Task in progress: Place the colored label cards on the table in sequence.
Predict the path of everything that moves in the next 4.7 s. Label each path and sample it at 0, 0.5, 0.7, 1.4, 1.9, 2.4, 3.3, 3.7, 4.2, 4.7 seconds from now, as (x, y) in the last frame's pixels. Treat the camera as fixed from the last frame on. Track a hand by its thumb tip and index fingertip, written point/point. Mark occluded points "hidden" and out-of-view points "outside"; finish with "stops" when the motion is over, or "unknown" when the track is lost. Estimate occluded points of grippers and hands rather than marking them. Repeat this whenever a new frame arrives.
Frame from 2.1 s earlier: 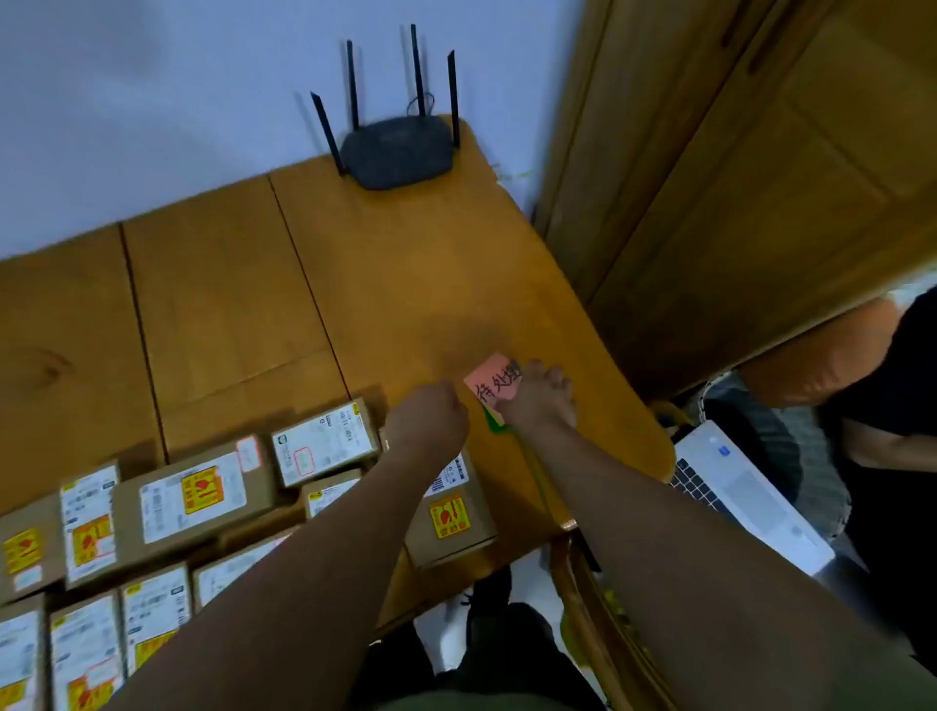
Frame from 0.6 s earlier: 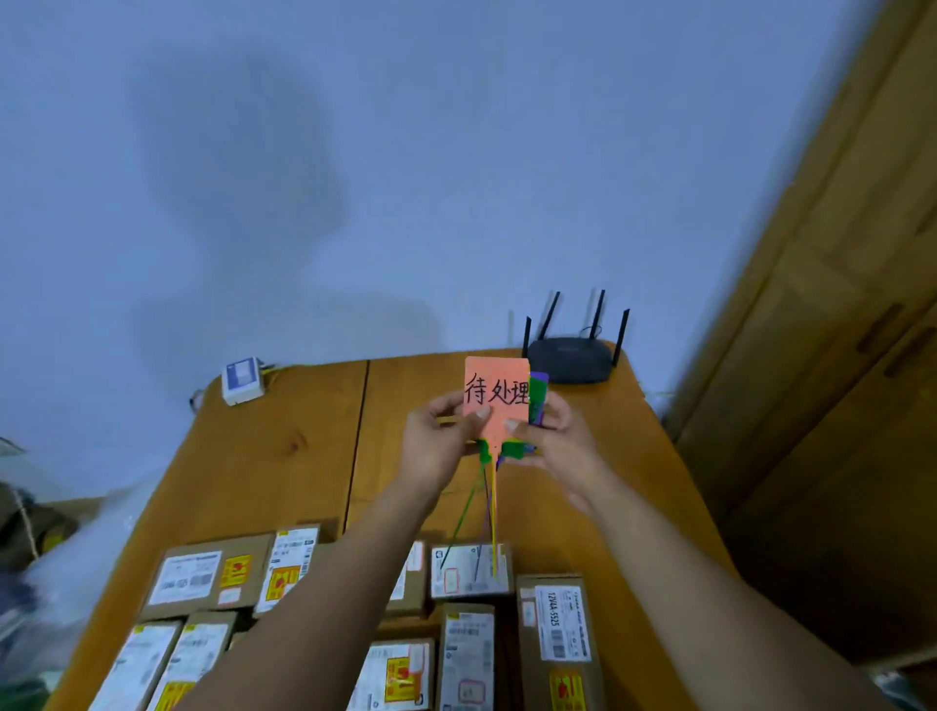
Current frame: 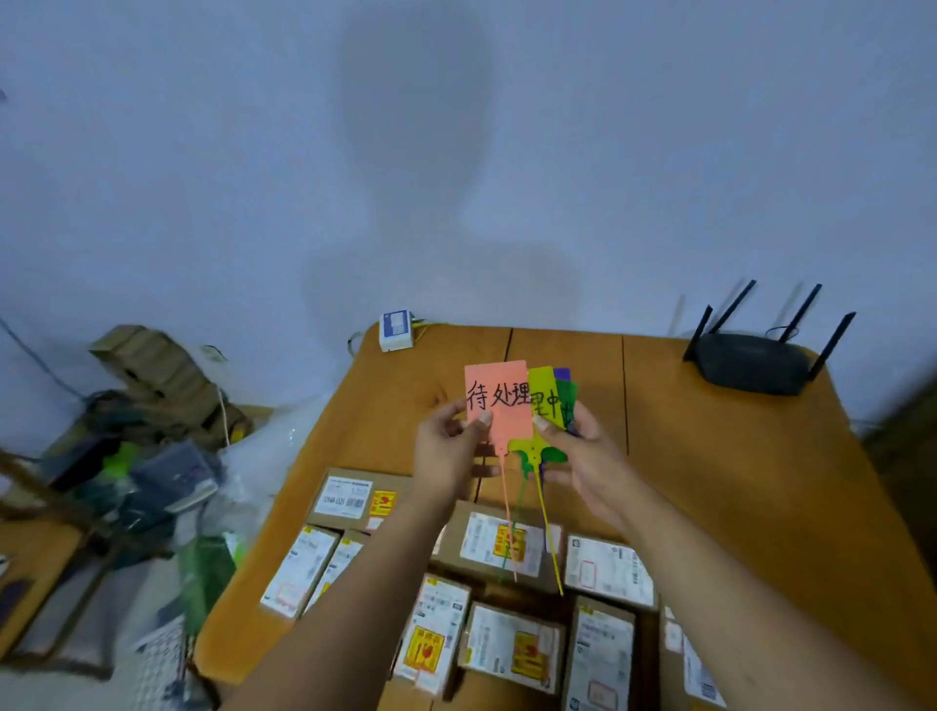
pink label card: (498, 399) (379, 383) (368, 380) (372, 382) (366, 376) stops
yellow label card: (545, 400) (414, 404) (407, 406) (413, 407) (428, 398) (474, 385) (490, 396) stops
green label card: (565, 406) (431, 407) (424, 406) (427, 407) (443, 399) (494, 395) (579, 426) (583, 414) (605, 403) (630, 412)
purple label card: (564, 375) (424, 383) (416, 386) (419, 386) (435, 378) (493, 372) (586, 400) (589, 390) (631, 400) (724, 442)
left hand: (482, 416)/(478, 406) (357, 402)/(352, 396) (349, 392)/(347, 389) (360, 399)/(364, 388) (369, 387)/(374, 382) (454, 399)/(452, 396) (489, 412)/(482, 397) (492, 405)/(492, 391) (592, 415)/(591, 412) (614, 420)/(612, 417)
right hand: (525, 423)/(528, 405) (393, 410)/(405, 402) (391, 410)/(401, 405) (399, 408)/(406, 406) (413, 401)/(421, 398) (476, 391)/(481, 388) (576, 426)/(577, 418) (581, 416)/(581, 407) (620, 406)/(619, 400) (735, 455)/(731, 452)

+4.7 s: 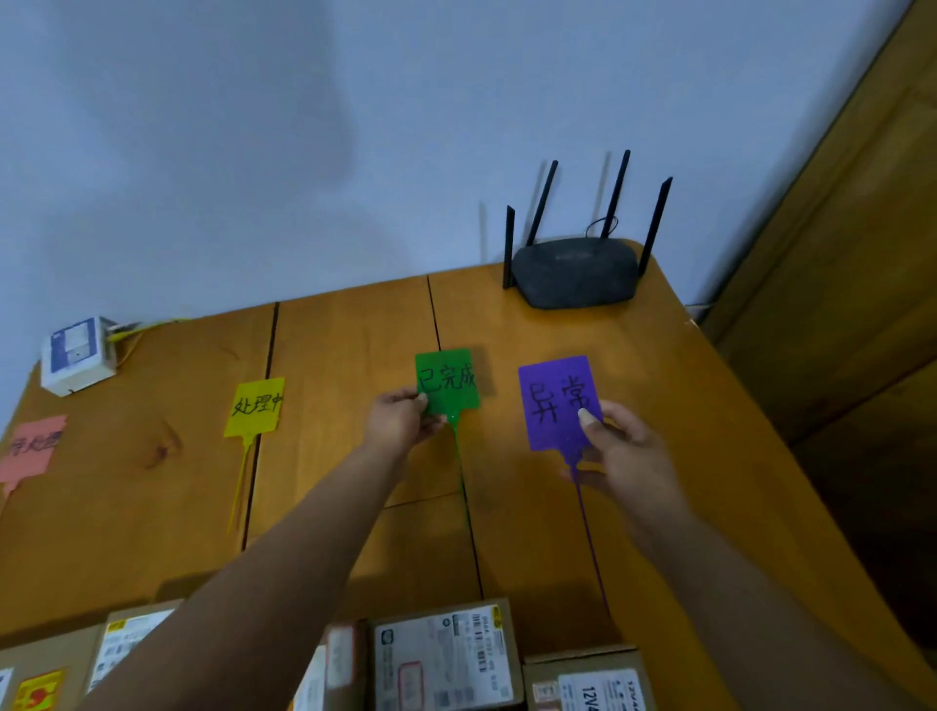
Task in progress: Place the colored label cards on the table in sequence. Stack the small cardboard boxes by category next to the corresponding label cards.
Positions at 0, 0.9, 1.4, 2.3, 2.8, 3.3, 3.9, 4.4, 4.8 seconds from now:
purple label card: (561, 402) (572, 402) (608, 390) (590, 361) stops
left hand: (422, 403)/(422, 398) (462, 406)/(449, 381) (590, 410)/(589, 413) (576, 391)/(566, 388) (486, 538)/(492, 527) outside outside outside outside
right hand: (580, 413)/(573, 411) (594, 407)/(590, 404) (635, 397)/(630, 387) (640, 453)/(647, 432) (573, 536)/(577, 511) outside outside outside outside

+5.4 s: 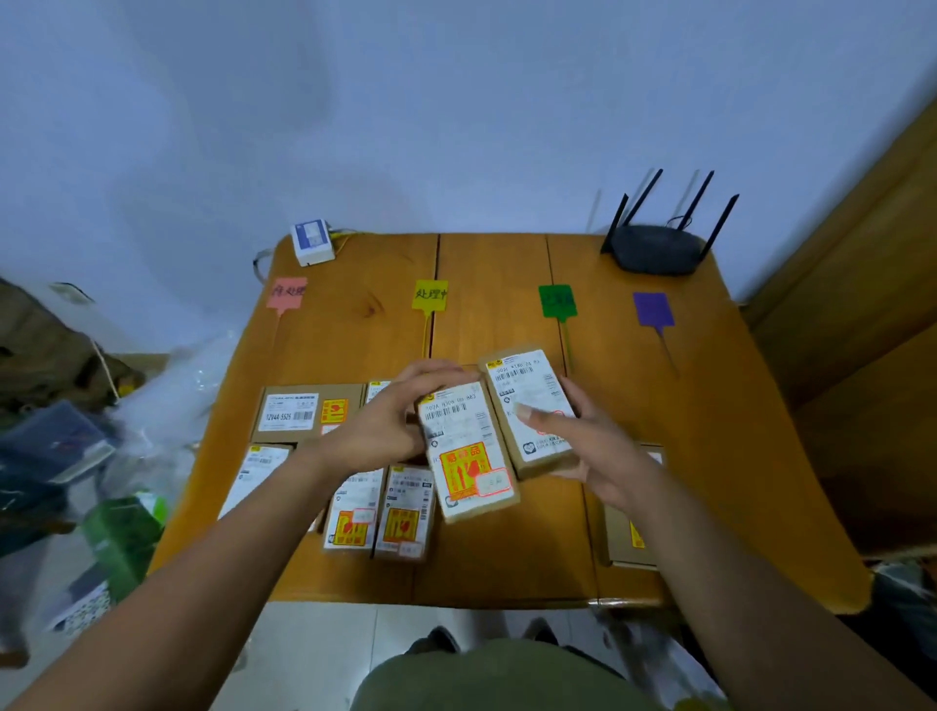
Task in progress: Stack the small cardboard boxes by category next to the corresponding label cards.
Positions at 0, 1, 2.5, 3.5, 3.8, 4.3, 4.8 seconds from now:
small box with yellow fragile sticker: (466, 447) (431, 337) (632, 312) (612, 326) (607, 320) stops
small box with white shipping label: (529, 408) (512, 340) (693, 329) (693, 351) (690, 344) (715, 313) (740, 302)
left hand: (437, 444)/(472, 383) (407, 336)/(399, 313) (627, 330)/(618, 323) (613, 330)/(595, 302) (601, 340)/(593, 300) (693, 316)/(685, 298) (717, 323)/(708, 289)
right hand: (512, 418)/(534, 377) (525, 352)/(547, 306) (706, 337)/(717, 320) (706, 352)/(707, 345) (705, 346)/(706, 339) (728, 317)/(737, 300) (761, 298)/(788, 275)

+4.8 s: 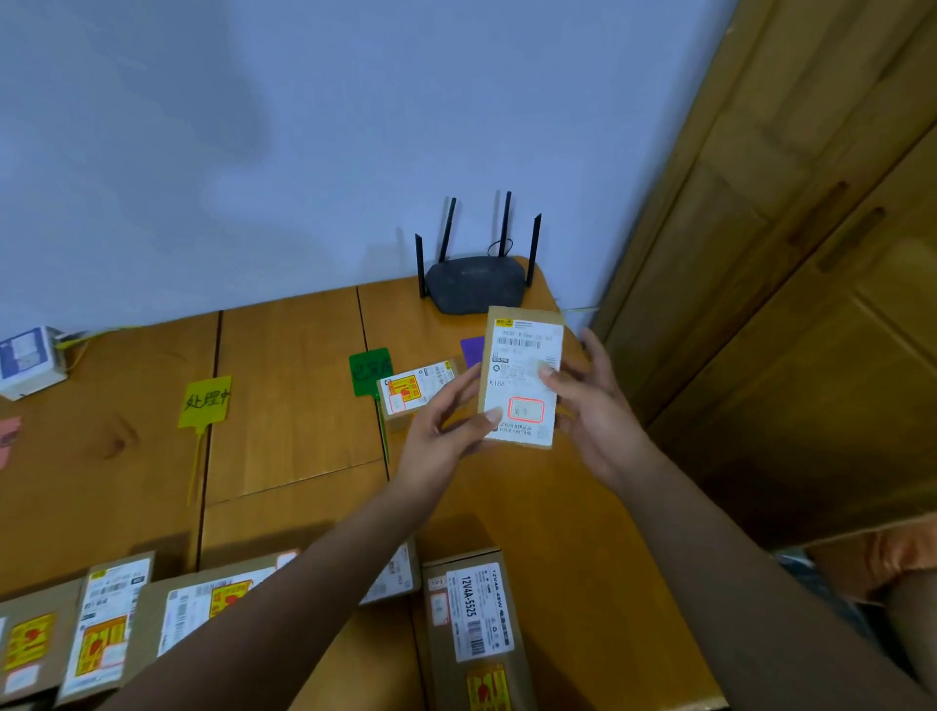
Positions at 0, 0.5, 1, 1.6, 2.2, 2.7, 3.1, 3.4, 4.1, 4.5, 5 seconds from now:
small box with white shipping label: (521, 377) (574, 401) (546, 383) stops
small box with white shipping label: (391, 575) (391, 575) (391, 575) (391, 575) (391, 575) (391, 575) (378, 557) (388, 563) (195, 574) (129, 588) (160, 590)
flat 12V4A adapter box: (476, 638) (476, 638) (476, 638) (476, 638) (476, 638) (476, 638) (481, 630) (490, 606) (400, 547) (357, 527) (371, 560)
left hand: (494, 416)/(480, 368) (532, 396)/(525, 384) (515, 389)/(509, 376) (470, 461)/(472, 438) outside/(347, 704) (383, 682)/(393, 655) (349, 610)/(335, 531) (381, 619)/(337, 570) (119, 665)/(166, 601) outside/(43, 644) outside/(52, 654)
right hand: (539, 372)/(571, 328) (598, 395)/(608, 399) (571, 378)/(581, 378) (505, 445)/(507, 437) (401, 708)/(402, 683) (474, 692)/(531, 636) (445, 705)/(525, 635) (463, 679)/(529, 616) (430, 537)/(448, 498) (373, 525)/(392, 469) (393, 572)/(405, 511)

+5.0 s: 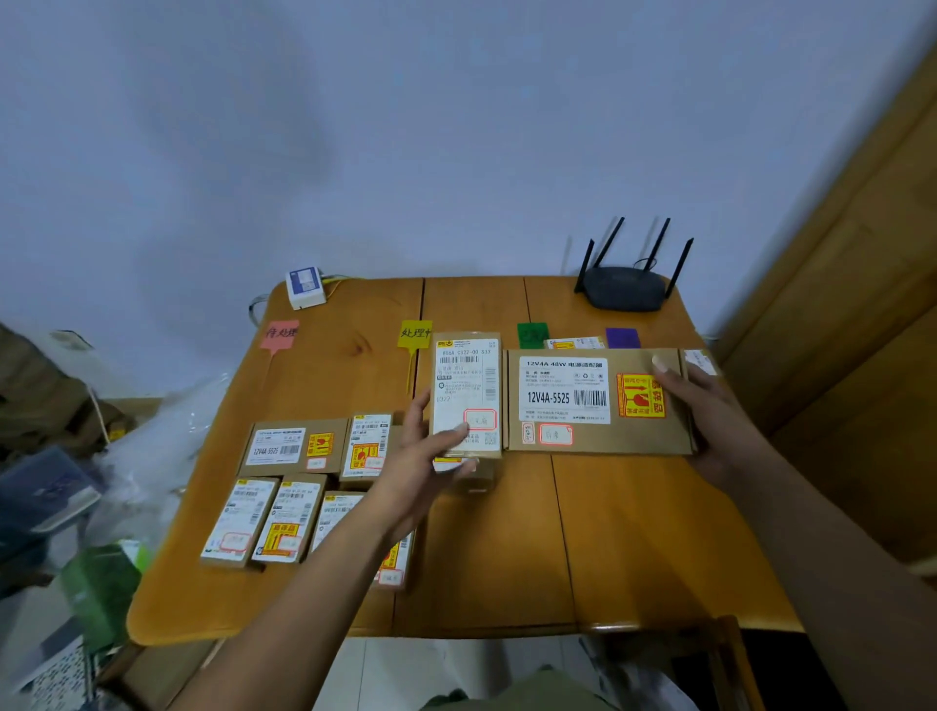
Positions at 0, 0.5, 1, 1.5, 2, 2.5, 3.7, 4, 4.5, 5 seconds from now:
small box with white shipping label: (467, 394) (533, 410) (591, 384) stops
flat 12V4A adapter box: (597, 400) (664, 452) (708, 423) (685, 411) (675, 400) (697, 381) (698, 423) (708, 418) stops
left hand: (466, 434)/(445, 392) (524, 423)/(510, 415) (588, 382)/(572, 378) (577, 375)/(552, 374) (581, 362)/(569, 354) (646, 360)/(638, 358) (678, 412)/(683, 408) (671, 395)/(663, 384) (520, 360)/(525, 349) (374, 474)/(381, 469)
right hand: (655, 366)/(644, 357) (726, 422)/(721, 412) (770, 393)/(761, 393) (734, 376)/(730, 380) (724, 363)/(719, 367) (768, 349)/(768, 347) (760, 405)/(759, 409) (760, 394)/(770, 385) (578, 375)/(570, 368) (458, 454)/(455, 444)

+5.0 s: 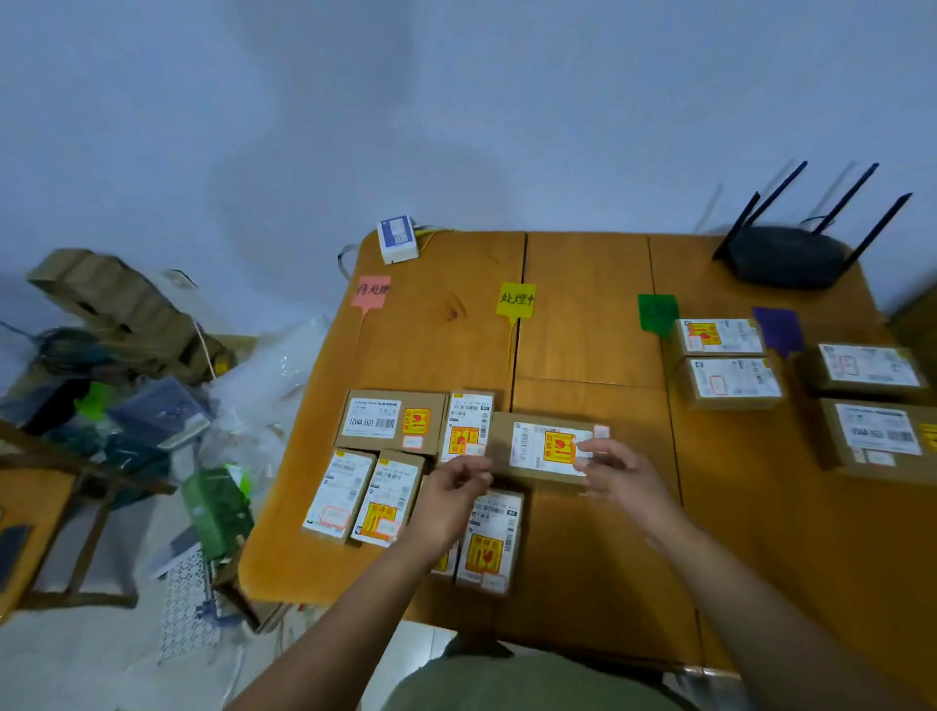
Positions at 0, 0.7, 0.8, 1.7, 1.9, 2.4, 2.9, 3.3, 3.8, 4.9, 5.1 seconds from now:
small box with yellow fragile sticker: (490, 540) (490, 540) (496, 535) (519, 522) (507, 487) (521, 450) (515, 405) (485, 158) (520, 238) (497, 283) (492, 293)
long box with fragile sticker on label: (549, 449) (539, 449) (544, 448) (566, 456) (582, 481) (591, 494) (593, 424) (643, 314) (635, 297) (612, 320) (602, 324)
left hand: (483, 479)/(490, 473) (501, 539)/(469, 483) (512, 546)/(465, 481) (521, 552)/(509, 475) (502, 504)/(504, 439) (545, 474)/(497, 418) (525, 407)/(498, 361) (494, 199)/(494, 166) (543, 291)/(534, 234) (471, 325)/(486, 304) (463, 334)/(476, 311)
right hand: (582, 469)/(577, 454) (552, 478)/(569, 410) (556, 483)/(575, 415) (591, 477)/(587, 414) (596, 490)/(582, 431) (622, 488)/(629, 491) (598, 458)/(633, 394) (679, 285)/(640, 239) (616, 183)/(617, 131) (572, 223)/(564, 185) (566, 222)/(560, 191)

